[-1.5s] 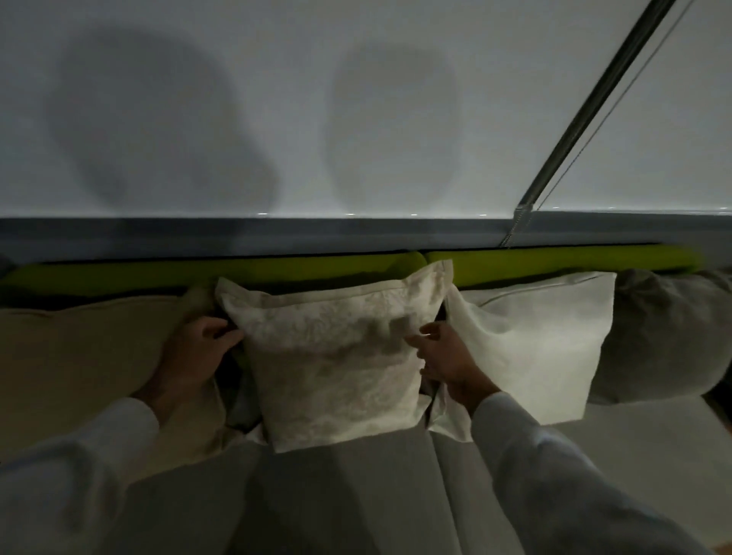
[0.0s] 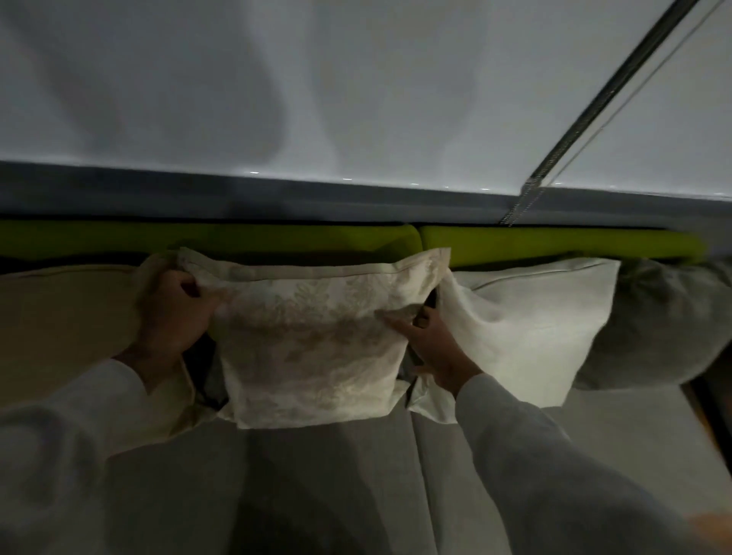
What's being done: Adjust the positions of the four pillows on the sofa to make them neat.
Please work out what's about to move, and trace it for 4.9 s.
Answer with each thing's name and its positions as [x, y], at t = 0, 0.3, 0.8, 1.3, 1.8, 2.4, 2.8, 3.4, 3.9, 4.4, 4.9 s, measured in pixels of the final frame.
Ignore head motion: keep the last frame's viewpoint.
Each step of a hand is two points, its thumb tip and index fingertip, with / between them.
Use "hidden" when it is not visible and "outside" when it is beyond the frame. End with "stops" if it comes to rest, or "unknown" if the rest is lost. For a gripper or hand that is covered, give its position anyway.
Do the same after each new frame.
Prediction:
dark gray pillow: [661, 324] [661, 324] [661, 324] [661, 324] [661, 324] [661, 324] [661, 324] [653, 319] [654, 315] [642, 317] [662, 320]
left hand: [228, 290]/[208, 290] [333, 289]/[318, 273] [463, 308]/[451, 307] [452, 276]/[443, 276] [451, 268]/[436, 275] [533, 258]/[506, 252] [633, 278]/[604, 275] [682, 319]/[664, 281] [680, 310]/[654, 270] [674, 306]/[625, 285] [674, 316]/[640, 294]
right hand: [382, 309]/[408, 304] [473, 314]/[502, 300] [589, 303]/[600, 305] [590, 273]/[582, 276] [608, 285]/[596, 284] [678, 290]/[678, 310] outside [727, 307]/[725, 286] outside [731, 299]/[718, 294] outside

